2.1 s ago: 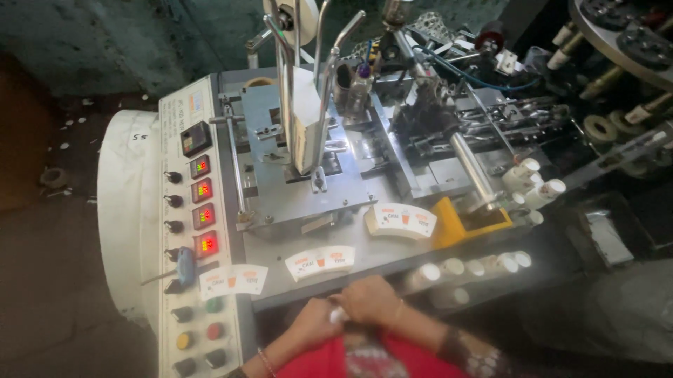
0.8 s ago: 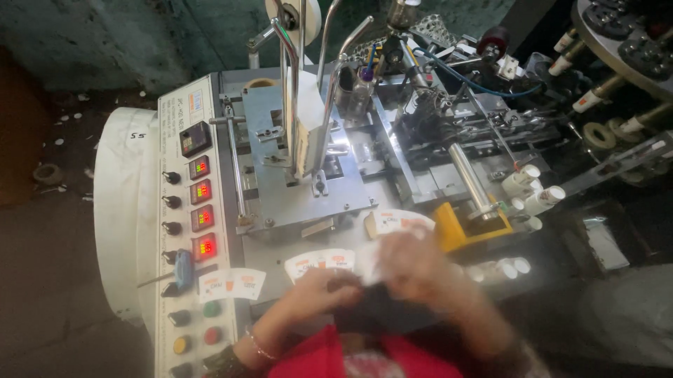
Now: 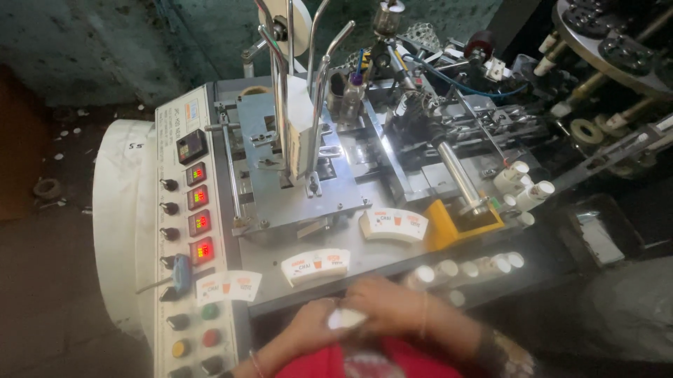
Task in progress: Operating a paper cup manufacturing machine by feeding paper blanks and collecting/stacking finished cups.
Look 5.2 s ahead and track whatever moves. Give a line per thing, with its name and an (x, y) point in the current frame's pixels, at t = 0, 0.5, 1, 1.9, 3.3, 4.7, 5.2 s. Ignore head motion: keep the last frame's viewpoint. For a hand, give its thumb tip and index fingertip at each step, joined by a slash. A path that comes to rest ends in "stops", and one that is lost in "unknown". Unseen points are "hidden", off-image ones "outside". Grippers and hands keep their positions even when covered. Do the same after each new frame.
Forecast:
thin bunch of paper cup blanks: (345, 318) (332, 304) (322, 259) hidden hidden hidden hidden
thin bunch of paper cup blanks: hidden hidden hidden (402, 210) (344, 300) (322, 256) hidden
left hand: (352, 327)/(347, 310) (337, 317)/(340, 299) (321, 275)/(309, 249) (319, 274)/(311, 267) (343, 310)/(355, 302) (319, 273)/(306, 251) (314, 259)/(309, 260)
right hand: (363, 316)/(341, 303) (331, 294)/(350, 296) (338, 254)/(340, 247) (403, 225)/(414, 219) (363, 309)/(365, 302) (341, 254)/(338, 245) (395, 229)/(399, 218)

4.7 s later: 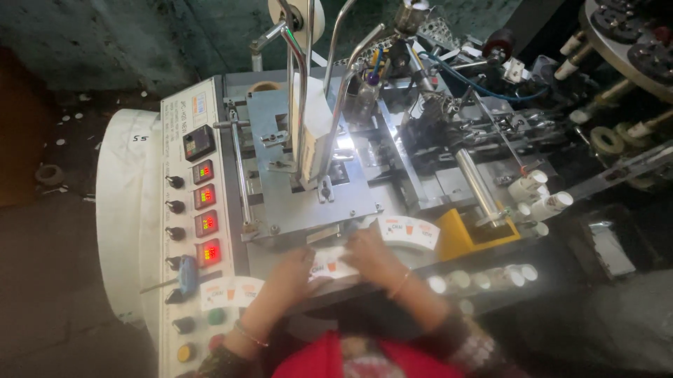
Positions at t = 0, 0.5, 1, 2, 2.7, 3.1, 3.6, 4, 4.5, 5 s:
stack of printed paper cup blanks: (330, 266) (330, 266) (330, 266) (330, 266) (335, 274) (335, 264) (337, 266) (337, 259) (332, 263) (329, 223)
thin bunch of paper cup blanks: hidden (396, 221) (363, 313) (342, 318) (334, 261) hidden hidden hidden hidden hidden
left hand: (327, 280)/(314, 257) (322, 267)/(317, 267) (359, 320)/(359, 320) (354, 327)/(353, 318) (332, 285)/(321, 253) (328, 269)/(327, 247) (343, 276)/(330, 251) (348, 274)/(346, 262) (319, 271)/(315, 251) (334, 235)/(327, 204)
right hand: (349, 261)/(346, 251) (405, 238)/(410, 227) (373, 310)/(371, 286) (343, 311)/(352, 309) (341, 292)/(340, 244) (338, 275)/(345, 252) (340, 293)/(347, 229) (353, 273)/(353, 211) (344, 302)/(342, 237) (339, 243)/(339, 231)

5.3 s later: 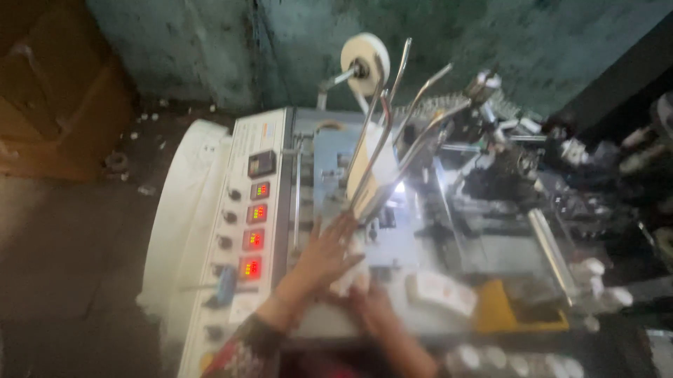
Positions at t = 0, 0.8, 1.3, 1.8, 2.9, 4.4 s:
stack of printed paper cup blanks: (350, 275) (422, 65) (383, 141) hidden hidden hidden
stack of printed paper cup blanks: (442, 293) (442, 293) (442, 293) (412, 296) (436, 310) (436, 310)
stack of printed paper cup blanks: hidden hidden hidden hidden (386, 374) (364, 321)
left hand: (361, 257)/(352, 221) (326, 267)/(321, 272) (358, 207)/(351, 212) (374, 229)/(374, 229) outside/(360, 369) (380, 367)/(384, 362)
right hand: (352, 289)/(350, 285) (440, 91)/(443, 89) (429, 262)/(430, 253) (417, 311)/(418, 291) outside/(368, 372) (396, 371)/(394, 345)

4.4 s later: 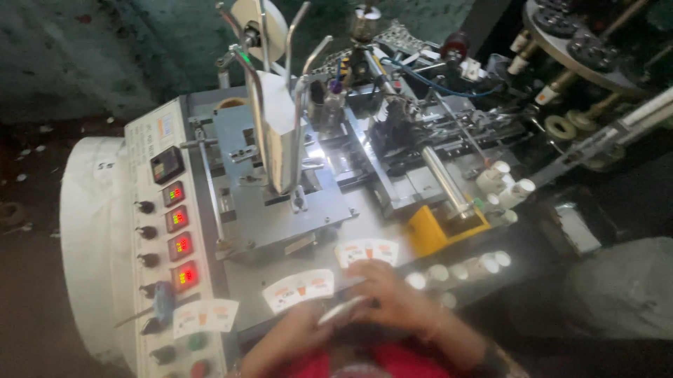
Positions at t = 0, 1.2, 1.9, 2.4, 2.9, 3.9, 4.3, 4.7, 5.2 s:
stack of printed paper cup blanks: (367, 252) (367, 252) (367, 252) (367, 252) (367, 252) (367, 252) (353, 249) (357, 254) (334, 331)
thin bunch of paper cup blanks: (340, 311) (306, 278) (310, 280) hidden hidden hidden hidden hidden hidden
thin bunch of paper cup blanks: hidden hidden (360, 244) (323, 306) (329, 323) (303, 266) (313, 276) hidden hidden
left hand: (342, 317)/(348, 310) (306, 289)/(310, 280) (301, 296)/(286, 268) (336, 325)/(343, 316) (338, 348)/(330, 350) (303, 278)/(303, 278) (308, 290)/(292, 271) (308, 287)/(302, 286) (327, 343)/(332, 335)
right hand: (357, 315)/(349, 294) (338, 280)/(321, 260) (373, 268)/(361, 254) (342, 322)/(339, 312) (350, 338)/(354, 332) (324, 266)/(314, 251) (352, 256)/(356, 248) (369, 269)/(369, 253) (353, 331)/(346, 315)

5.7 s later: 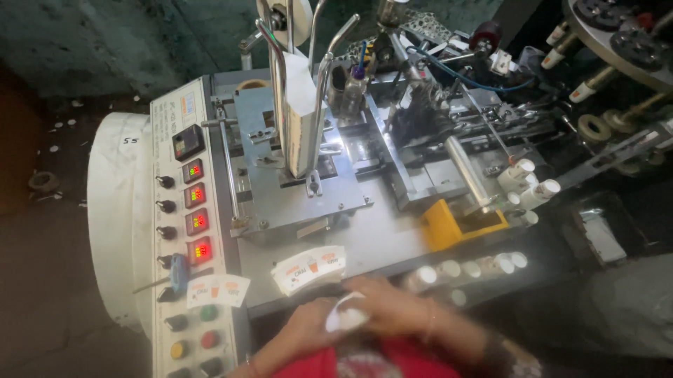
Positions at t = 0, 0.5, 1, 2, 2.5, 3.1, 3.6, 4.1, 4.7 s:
stack of printed paper cup blanks: (345, 313) (312, 287) hidden hidden hidden hidden hidden hidden hidden
stack of printed paper cup blanks: (309, 270) (309, 270) (309, 277) (310, 269) (262, 216) (295, 184) (268, 60) hidden hidden
single printed paper cup blank: (218, 291) (218, 291) (218, 291) (218, 291) (218, 291) (218, 291) (211, 290) (221, 279) (345, 307)
left hand: (348, 328)/(342, 304) (329, 297)/(332, 280) (325, 286)/(314, 258) (313, 274)/(315, 260) (311, 220)/(299, 182) (263, 228)/(225, 190) (276, 295)/(240, 274) (257, 279)/(248, 273) (344, 307)/(340, 311)
right hand: (365, 315)/(345, 305) (352, 295)/(336, 284) (331, 288)/(326, 250) (346, 288)/(331, 239) (320, 236)/(316, 214) (344, 201)/(346, 190) (309, 83)/(314, 68) (360, 248)/(352, 229) outside

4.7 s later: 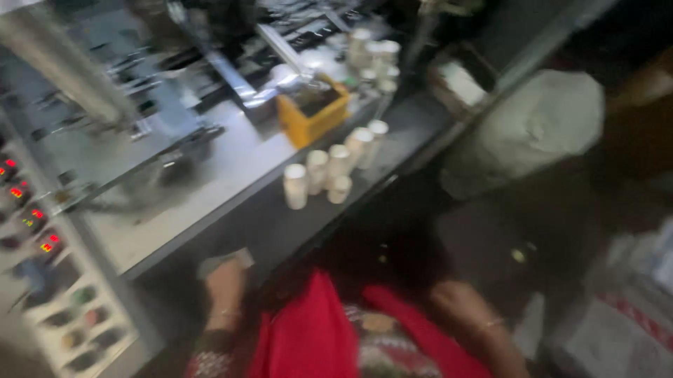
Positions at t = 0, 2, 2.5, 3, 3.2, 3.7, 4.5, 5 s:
single printed paper cup blank: (224, 262) hidden (224, 282) stops
stack of nested paper cups: hidden (356, 110) (356, 110) (356, 110) (356, 110) (348, 120) (344, 158) (369, 147)

